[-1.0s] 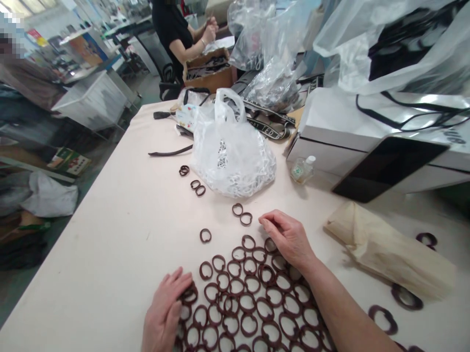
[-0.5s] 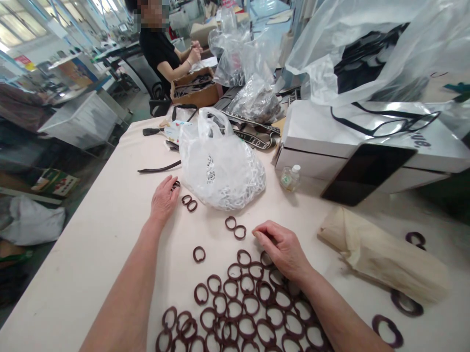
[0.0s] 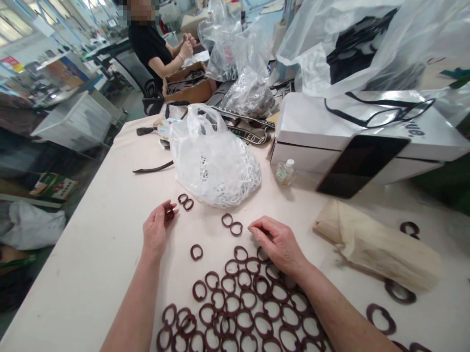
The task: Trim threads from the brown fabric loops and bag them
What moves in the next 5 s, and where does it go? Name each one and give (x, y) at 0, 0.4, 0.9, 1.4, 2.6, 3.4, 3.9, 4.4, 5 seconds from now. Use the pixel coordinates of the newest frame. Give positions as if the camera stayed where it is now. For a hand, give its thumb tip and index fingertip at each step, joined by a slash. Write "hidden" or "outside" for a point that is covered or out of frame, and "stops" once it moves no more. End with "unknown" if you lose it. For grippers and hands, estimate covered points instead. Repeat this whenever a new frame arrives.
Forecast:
small bunch of brown fabric loops: (170, 211) (174, 221) (183, 218) (202, 266) hidden hidden hidden hidden hidden
brown fabric loop: (183, 198) (183, 198) (185, 199) (222, 234) hidden hidden hidden hidden hidden
brown fabric loop: (188, 204) (188, 204) (189, 205) (223, 245) hidden hidden hidden hidden hidden
left hand: (162, 205)/(170, 202) (165, 205)/(168, 202) (185, 204)/(188, 199) (214, 243)/(220, 219) outside/(168, 335) outside outside unknown
right hand: (253, 229)/(250, 234) (253, 228)/(250, 233) (254, 229)/(250, 233) (251, 232)/(244, 229) (242, 243)/(234, 238) (241, 229)/(237, 238) unknown

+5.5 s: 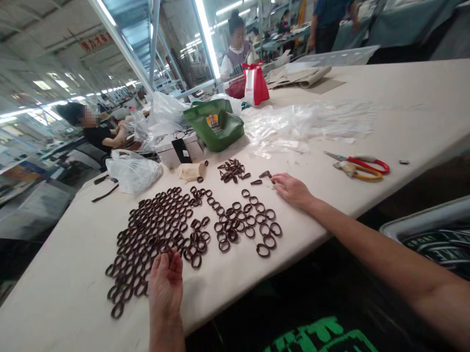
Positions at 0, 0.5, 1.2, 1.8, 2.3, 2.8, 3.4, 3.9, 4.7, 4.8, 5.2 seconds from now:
scissors with red and yellow handles: (356, 166) (356, 166) (356, 166) (356, 166) (357, 169) (361, 163) (374, 257) (334, 265) (312, 277) (312, 283) (288, 297)
brown fabric loop: (167, 254) (157, 241) (172, 210) (160, 220) hidden hidden (258, 249) (261, 249) (224, 261) (222, 265) (219, 278)
left hand: (167, 254)/(167, 255) (159, 237)/(161, 233) (176, 212)/(174, 211) (158, 217)/(156, 219) unknown
right hand: (276, 186)/(270, 181) (274, 186)/(270, 186) (275, 185)/(270, 186) (289, 178)/(282, 177) (360, 170)/(360, 167) (364, 168)/(368, 167) (380, 266)/(380, 251) (349, 271)/(339, 253) (319, 295)/(304, 297) (315, 295)/(302, 302) (295, 311)/(294, 293)

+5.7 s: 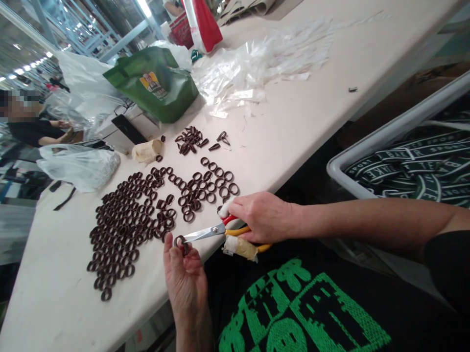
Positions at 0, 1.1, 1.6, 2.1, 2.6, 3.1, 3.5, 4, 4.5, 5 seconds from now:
scissors with red and yellow handles: (229, 232) (233, 233) (236, 232) (277, 157) (312, 94) stops
brown fabric loop: (181, 243) (192, 241) (196, 241) (166, 238) (146, 250) hidden hidden hidden hidden hidden
small pile of brown fabric loops: (206, 188) (206, 188) (206, 188) (206, 188) (206, 188) (197, 188) (191, 197) (194, 198) (178, 200) (180, 191)
left hand: (174, 243)/(170, 236) (186, 240)/(179, 232) (191, 240)/(184, 231) (169, 242)/(154, 237) (153, 244)/(145, 244) (145, 250)/(142, 248) (169, 204)/(169, 203) (175, 206)/(173, 200) (211, 206)/(208, 192) (206, 182)/(194, 168)
right hand: (234, 238)/(231, 219) (238, 239)/(235, 222) (244, 237)/(241, 220) unknown

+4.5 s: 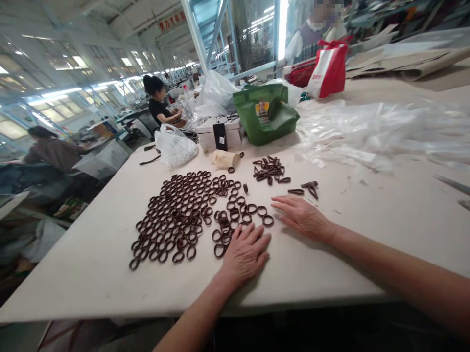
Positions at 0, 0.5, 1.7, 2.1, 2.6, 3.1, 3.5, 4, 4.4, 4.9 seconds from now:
small pile of brown fabric loops: (236, 223) (241, 214) hidden hidden hidden hidden hidden hidden hidden hidden
brown fabric loop: (295, 192) (295, 192) (295, 192) (300, 195) (301, 204) (282, 201) (275, 200) (277, 203) (278, 207) (287, 209)
left hand: (268, 254)/(271, 236) (274, 224)/(267, 201) (233, 193)/(228, 186) (294, 199)/(294, 193) (297, 206)/(300, 207) (280, 202)/(279, 206) (274, 199)/(272, 206) (279, 205)/(276, 203) (287, 208)/(278, 213) (288, 216)/(283, 219)
right hand: (279, 214)/(271, 206) (283, 207)/(273, 196) (325, 200)/(316, 198) (320, 192)/(311, 187) (328, 185)/(316, 182) (286, 196)/(277, 195) (278, 205)/(272, 204) (279, 207)/(281, 213) (280, 209)/(276, 210) (280, 207)/(277, 204)

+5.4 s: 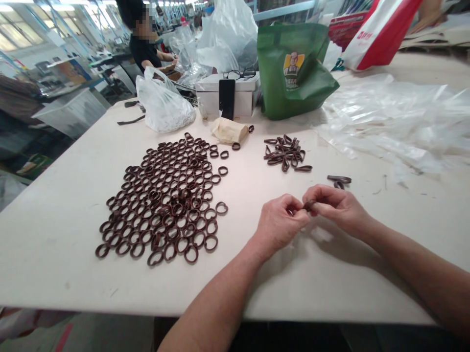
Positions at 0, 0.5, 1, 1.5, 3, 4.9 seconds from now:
brown fabric loop: (308, 205) (303, 206) (298, 201) (300, 192) hidden (312, 204)
brown fabric loop: hidden hidden hidden hidden (225, 214) (272, 268)
left hand: (302, 214)/(300, 215) (298, 206)/(296, 209) (288, 202)/(289, 198) (232, 194)/(233, 197) (229, 216)/(221, 214) (273, 278)/(269, 259)
right hand: (306, 206)/(308, 207) (304, 209)/(306, 212) (301, 204)/(295, 204) (303, 198)/(304, 194) (319, 205)/(307, 201) outside

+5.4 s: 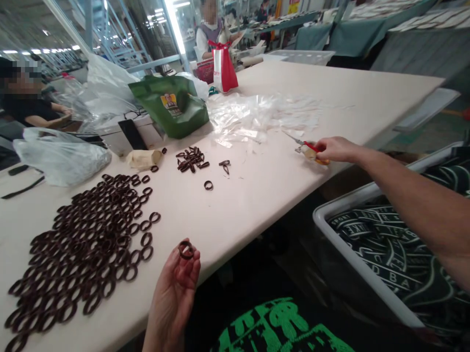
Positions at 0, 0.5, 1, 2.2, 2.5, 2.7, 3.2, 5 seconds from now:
scissors with red and yellow handles: (310, 150) (258, 228) (245, 238) (246, 237) (246, 238) (245, 240) (245, 241) (298, 148)
brown fabric loop: (187, 250) (199, 254) (205, 255) (205, 255) (207, 260) (209, 261) (207, 262) (159, 246)
left hand: (180, 253)/(184, 244) (197, 250)/(195, 244) (201, 250)/(199, 246) (203, 251)/(199, 247) (203, 254)/(201, 250) (207, 255)/(204, 250) (207, 255)/(203, 251) (166, 246)/(161, 233)
right hand: (313, 156)/(313, 156) (265, 236)/(255, 220) (250, 243)/(249, 227) (253, 237)/(250, 224) (251, 240)/(252, 229) (251, 242)/(251, 230) (254, 236)/(253, 230) (278, 151)/(278, 142)

